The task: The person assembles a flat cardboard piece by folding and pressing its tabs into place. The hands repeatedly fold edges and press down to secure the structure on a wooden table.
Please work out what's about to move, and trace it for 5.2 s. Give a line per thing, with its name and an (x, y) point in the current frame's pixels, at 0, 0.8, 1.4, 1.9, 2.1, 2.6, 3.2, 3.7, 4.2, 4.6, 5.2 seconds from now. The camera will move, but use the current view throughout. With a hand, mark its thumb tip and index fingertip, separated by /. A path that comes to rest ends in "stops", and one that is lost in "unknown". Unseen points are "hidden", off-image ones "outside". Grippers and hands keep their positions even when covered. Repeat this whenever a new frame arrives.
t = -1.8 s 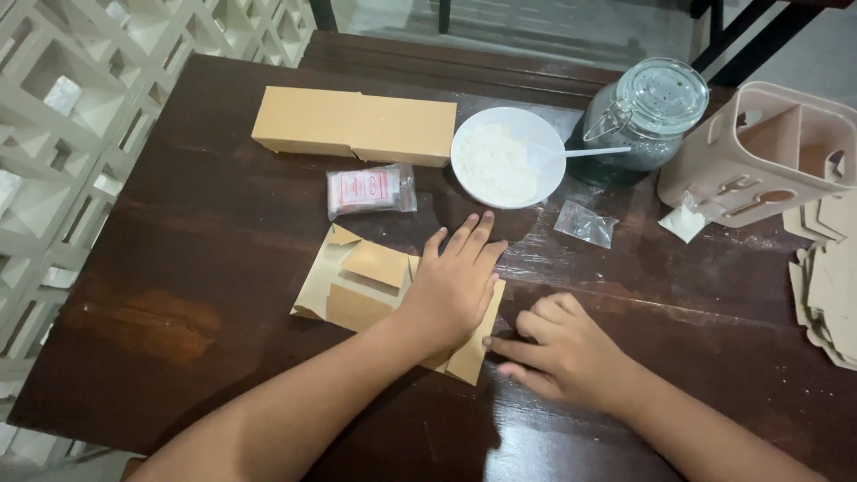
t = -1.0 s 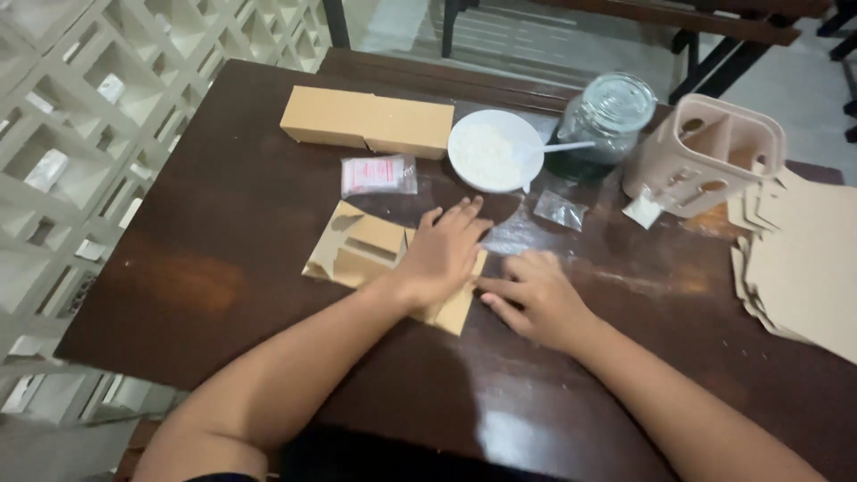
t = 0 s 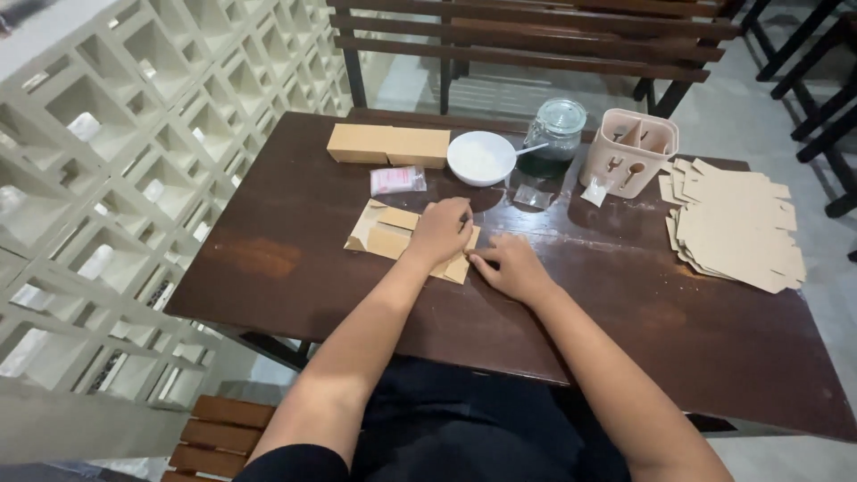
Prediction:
partly folded brown cardboard box blank: (411, 241) (411, 240) (412, 245) (409, 242) (408, 241) (397, 266) (398, 287) stops
left hand: (473, 220)/(469, 219) (471, 222)/(467, 222) (474, 222)/(467, 222) (469, 224)/(462, 225) (469, 227)/(462, 229) (447, 295)/(454, 263) (437, 325)/(455, 290) (436, 326)/(453, 293) (436, 328)/(452, 296) (454, 403)/(468, 397) (424, 321)/(431, 321)
right hand: (470, 260)/(471, 258) (471, 265)/(470, 266) (474, 266)/(475, 266) (469, 264)/(470, 259) (465, 269)/(466, 254) (450, 312)/(457, 264) (446, 392)/(442, 338) (459, 331)/(457, 297) (452, 370)/(447, 333) (465, 332)/(462, 300) (462, 344)/(462, 307)

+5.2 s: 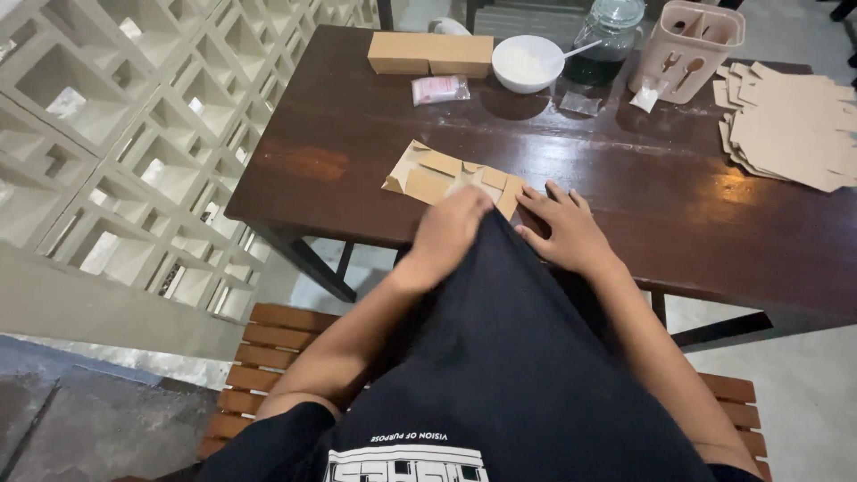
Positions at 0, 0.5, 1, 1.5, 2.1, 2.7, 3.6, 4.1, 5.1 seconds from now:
left hand: (485, 205)/(490, 208) (503, 233)/(512, 199) (492, 214)/(508, 200) (491, 206)/(511, 200) (492, 208)/(505, 197) (492, 211)/(502, 200) (492, 212)/(498, 191) (494, 204)/(501, 187) (493, 202)/(499, 188)
right hand: (519, 231)/(518, 198) (514, 244)/(506, 219) (526, 208)/(517, 188) (519, 228)/(511, 204) (520, 217)/(510, 196) (526, 202)/(515, 188) (512, 221)/(502, 197) (518, 189)/(510, 185) (514, 217)/(501, 204)

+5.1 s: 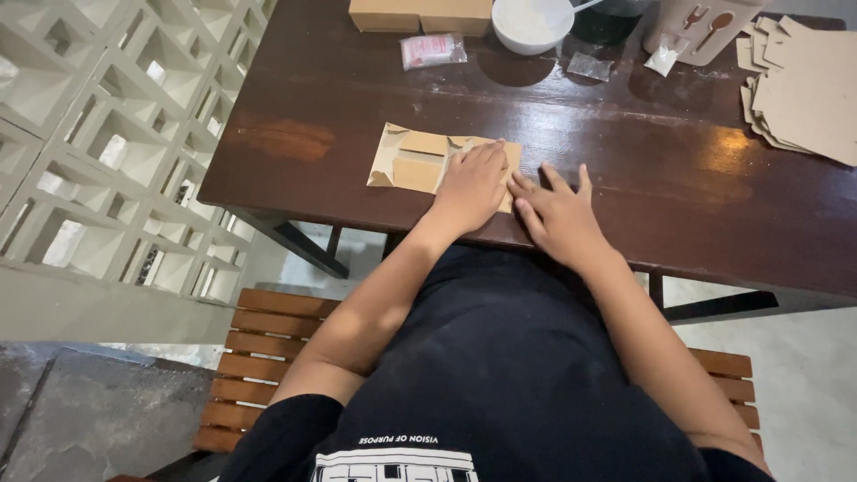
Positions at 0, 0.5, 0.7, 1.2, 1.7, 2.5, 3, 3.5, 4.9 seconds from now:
right hand: (521, 202)/(505, 187) (520, 164)/(508, 157) (517, 171)/(504, 155) (522, 193)/(511, 184) (515, 203)/(507, 182) (516, 194)/(508, 171) (520, 191)/(512, 179) (511, 215)/(505, 190) (514, 173)/(506, 165)

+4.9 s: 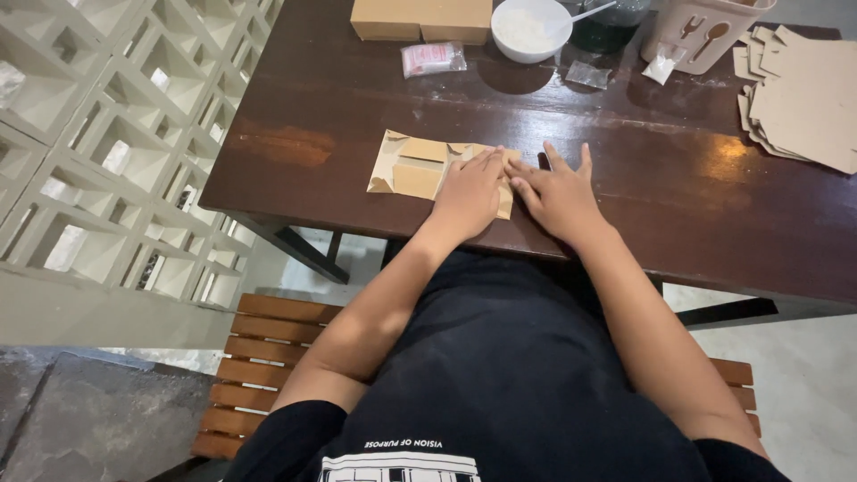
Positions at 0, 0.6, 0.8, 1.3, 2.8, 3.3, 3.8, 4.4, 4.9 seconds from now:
partly folded brown cardboard box blank: (443, 173) (443, 171) (444, 173) (444, 172) (446, 172) (443, 170) (457, 171) (485, 177) (484, 180)
left hand: (495, 185)/(499, 177) (495, 184)/(499, 176) (495, 185)/(499, 178) (496, 186)/(499, 178) (501, 186)/(505, 173) (507, 193)/(511, 163) (520, 186)/(521, 155) (545, 192)/(550, 159) (544, 193)/(552, 159)
right hand: (513, 181)/(505, 172) (515, 212)/(506, 194) (519, 182)/(509, 171) (517, 214)/(502, 195) (511, 188)/(515, 171) (514, 192)/(518, 164) (524, 207)/(534, 180) (532, 227)/(554, 197) (543, 193)/(554, 158)

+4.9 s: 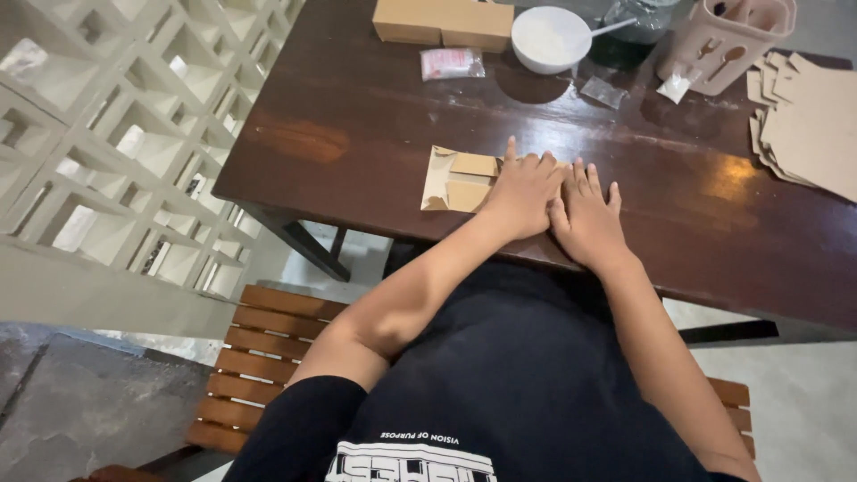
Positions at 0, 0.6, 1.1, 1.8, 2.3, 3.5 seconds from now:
right hand: (554, 203)/(566, 169) (544, 231)/(567, 197) (541, 198)/(560, 167) (532, 221)/(568, 181) (539, 213)/(568, 175) (543, 227)/(563, 179)

